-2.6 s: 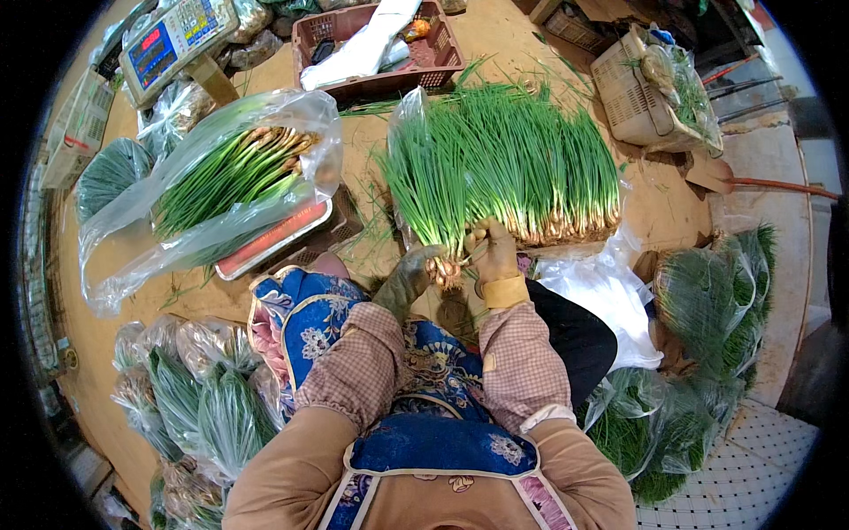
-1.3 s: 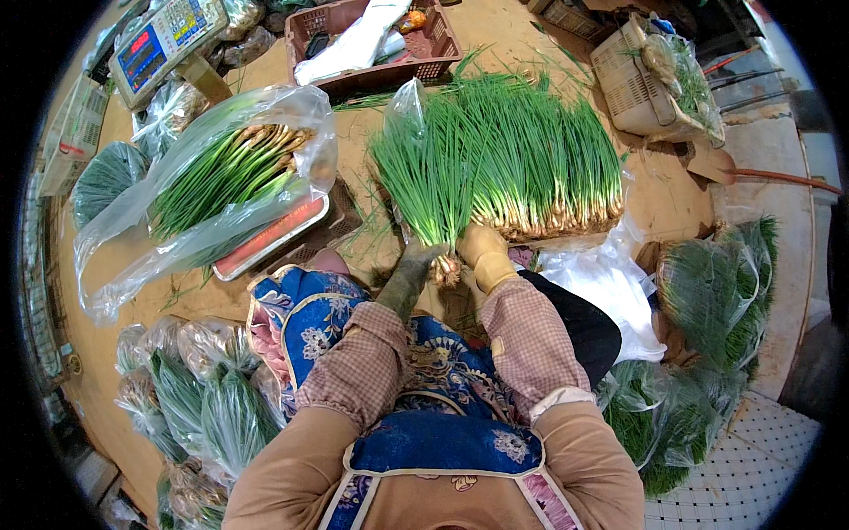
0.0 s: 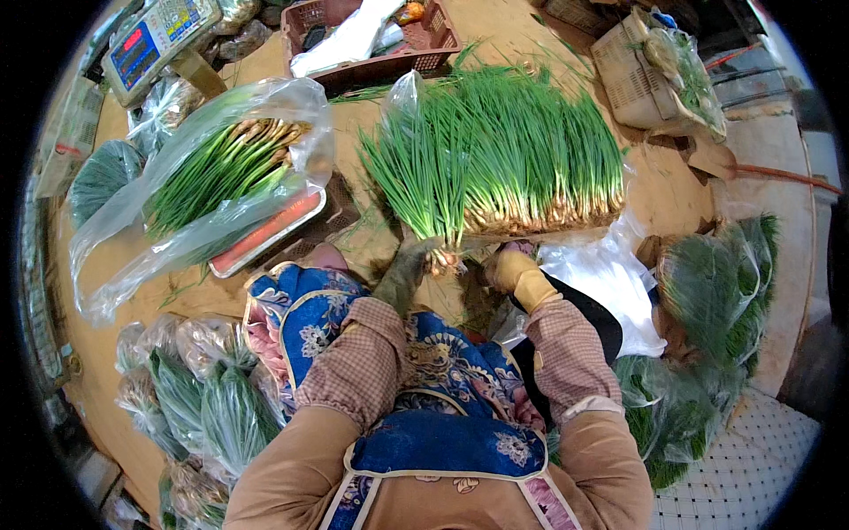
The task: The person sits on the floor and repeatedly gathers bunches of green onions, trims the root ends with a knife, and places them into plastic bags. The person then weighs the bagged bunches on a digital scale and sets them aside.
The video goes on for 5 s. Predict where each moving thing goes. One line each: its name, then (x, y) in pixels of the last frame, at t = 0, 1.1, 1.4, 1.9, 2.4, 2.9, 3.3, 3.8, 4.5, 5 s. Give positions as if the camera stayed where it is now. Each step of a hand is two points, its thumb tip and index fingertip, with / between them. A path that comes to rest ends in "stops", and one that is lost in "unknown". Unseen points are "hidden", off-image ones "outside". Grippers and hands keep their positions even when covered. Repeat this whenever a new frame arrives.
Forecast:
bunch of green onions: (424, 189) (427, 193) (420, 191) (415, 187) (423, 193) (413, 185) (416, 195) (411, 191) stops
left hand: (439, 241)/(446, 250) (433, 234)/(445, 251) (430, 246)/(442, 247) (434, 244)/(445, 244) (436, 246)/(448, 244) (430, 245)/(442, 241) (422, 249)/(439, 241) (432, 242)/(447, 244) (430, 236)/(444, 236) (417, 235)/(433, 239)
right hand: (481, 248)/(489, 248) (482, 222)/(488, 230) (467, 258)/(473, 255) (436, 224)/(450, 224) (457, 285)/(458, 289) (416, 207)/(427, 203) (458, 209)/(452, 216) (440, 216)/(448, 211) (412, 233)/(417, 236) (450, 222)/(452, 216)

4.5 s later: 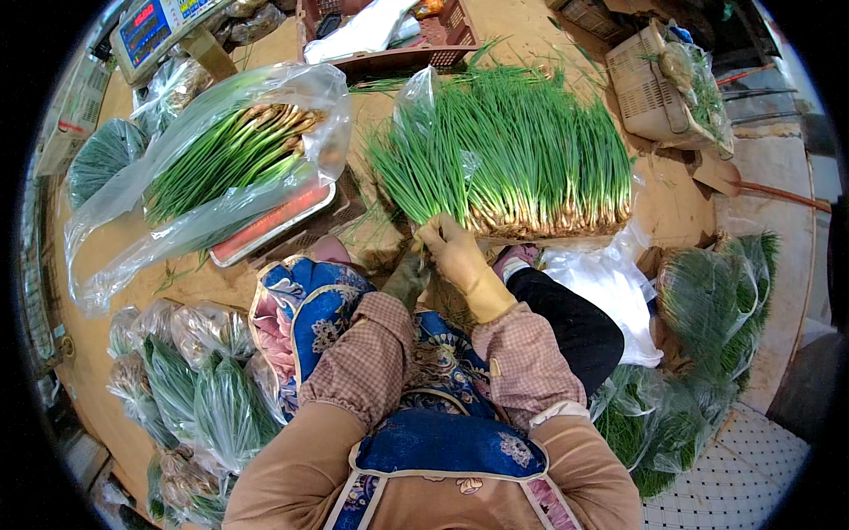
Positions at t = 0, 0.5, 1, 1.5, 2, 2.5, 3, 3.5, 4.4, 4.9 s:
bunch of green onions: (419, 185) (416, 188) (433, 193) (449, 199) (442, 212) (490, 205) (556, 209) (456, 180) (475, 198) (454, 193)
left hand: (438, 235)/(451, 235) (425, 232)/(440, 237) (426, 227)/(434, 254) (445, 261)/(466, 259) (426, 286)/(452, 276) (458, 300)/(447, 278) (446, 306)/(450, 292) (443, 234)/(433, 227) (385, 223)/(370, 221) (452, 246)/(443, 230)
right hand: (423, 231)/(427, 235) (459, 221)/(461, 215) (467, 243)/(465, 232) (497, 222)/(503, 202) (570, 222)/(556, 217) (449, 280)/(444, 250) (554, 258)/(513, 216) (471, 252)/(432, 239) (485, 260)/(430, 229) (461, 264)/(436, 271)

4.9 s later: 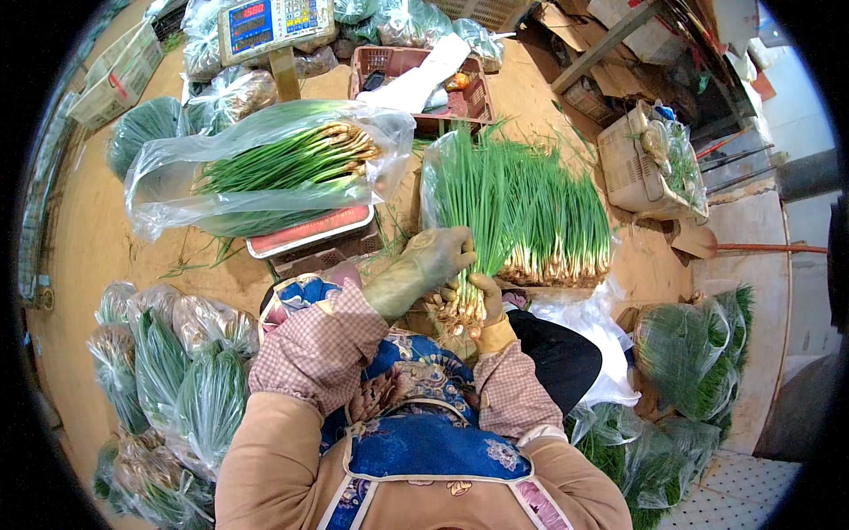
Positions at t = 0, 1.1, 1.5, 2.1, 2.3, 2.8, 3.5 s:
bunch of green onions: (475, 223) (475, 224) (482, 225) (489, 99) (221, 125) (272, 143) hidden
left hand: (471, 258)/(464, 249) (458, 265)/(447, 266) (425, 248)/(417, 246) (312, 195)/(298, 209) (236, 175)/(227, 172) (168, 159)/(154, 146) (459, 279)/(453, 271)
right hand: (474, 277)/(454, 281) (465, 269)/(442, 264) (472, 271)/(454, 273) (441, 175)/(432, 157) (276, 173)/(268, 136) (321, 115)/(314, 101) (512, 276)/(516, 269)

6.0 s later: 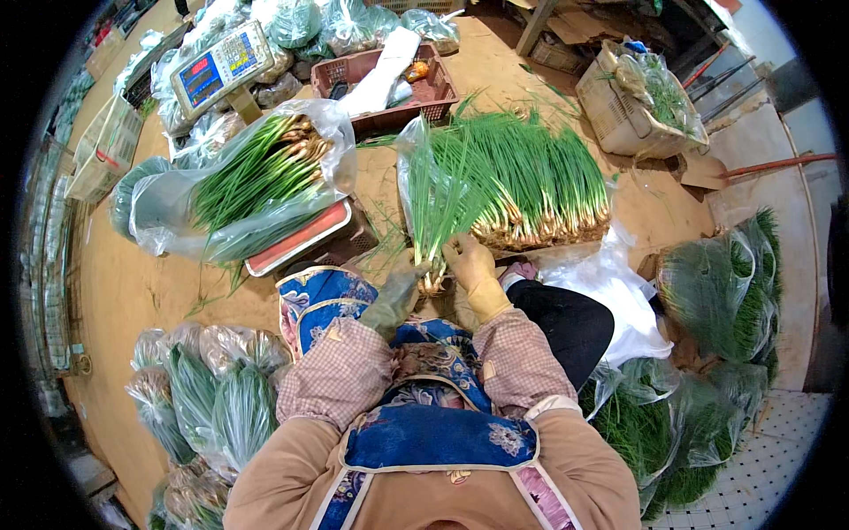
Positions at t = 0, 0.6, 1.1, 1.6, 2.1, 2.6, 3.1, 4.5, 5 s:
bunch of green onions: (435, 219) (436, 218) (437, 220) (441, 212) (430, 218) (451, 228) (442, 233) (434, 224) (431, 225)
left hand: (430, 260)/(431, 253) (432, 264)/(431, 254) (429, 261)/(434, 255) (434, 266)/(438, 250) (440, 264)/(437, 254) (448, 275)/(454, 280) (445, 282)/(446, 270) (443, 279)/(439, 263) (445, 272)/(443, 265)
right hand: (446, 247)/(453, 239) (443, 258)/(448, 255) (429, 245)/(436, 243) (430, 247)/(431, 254) (445, 250)/(452, 255) (459, 258)/(452, 256) (455, 263)/(457, 264) (454, 254)/(460, 236) (464, 250)/(465, 251)

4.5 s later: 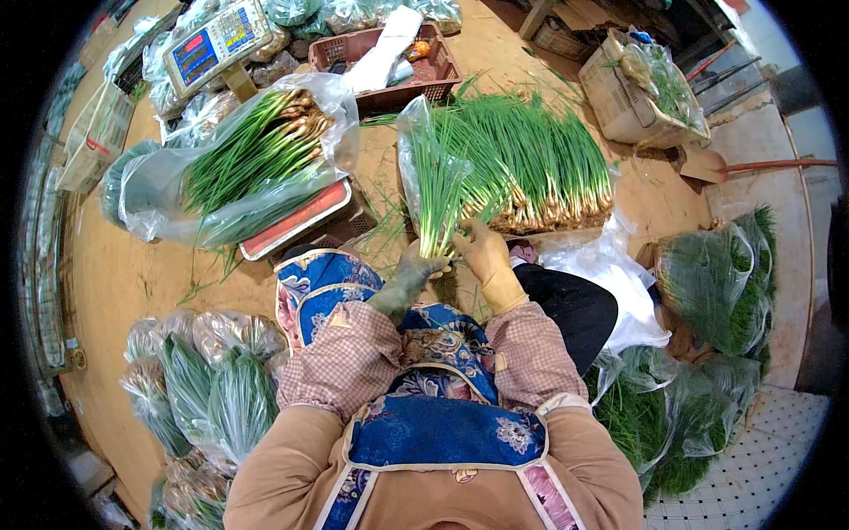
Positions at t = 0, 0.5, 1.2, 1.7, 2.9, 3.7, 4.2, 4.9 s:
left hand: (447, 262)/(443, 246) (451, 255)/(448, 248) (449, 264)/(446, 250) (451, 265)/(449, 250) (449, 263)/(447, 249) (426, 247)/(429, 246) (438, 258)/(436, 250) (434, 255)/(432, 250)
right hand: (459, 237)/(465, 218) (470, 232)/(471, 234) (452, 247)/(454, 241) (452, 251)/(457, 244) (522, 203)/(524, 203) (492, 193)/(491, 180) (489, 209)/(482, 194) (519, 189)/(520, 193)

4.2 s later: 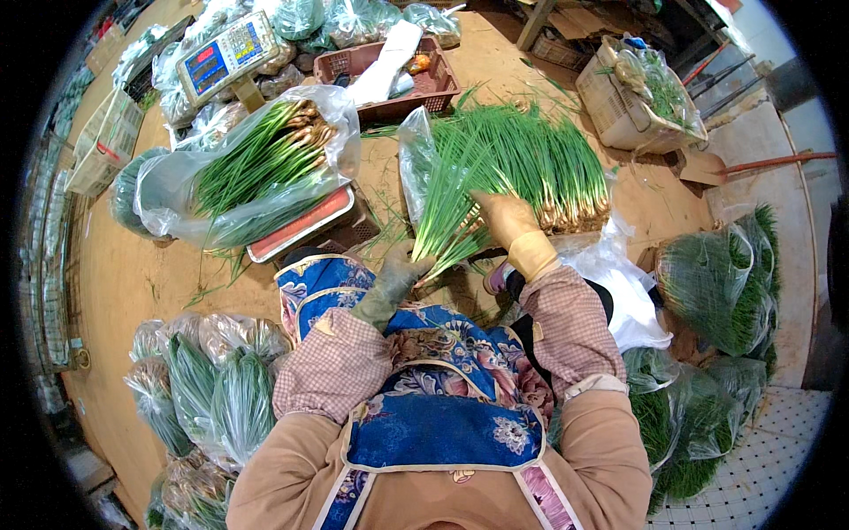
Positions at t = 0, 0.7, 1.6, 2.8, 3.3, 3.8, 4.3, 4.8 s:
bunch of green onions: (447, 219) (445, 215) (457, 212) (447, 210) (445, 202) (442, 209) (445, 212) (446, 219)
left hand: (434, 259)/(433, 252) (431, 256)/(430, 251) (447, 262)/(452, 255) (433, 254)/(442, 250) (436, 259)/(439, 254) (432, 255)/(433, 254) (431, 257)/(429, 248) (428, 258)/(426, 255)
right hand: (483, 212)/(476, 197) (510, 191)/(512, 196) (485, 231)/(488, 220) (484, 203)/(482, 202) (444, 237)/(450, 236) (442, 237)/(443, 243) (445, 249)/(443, 241) (476, 225)/(476, 231)

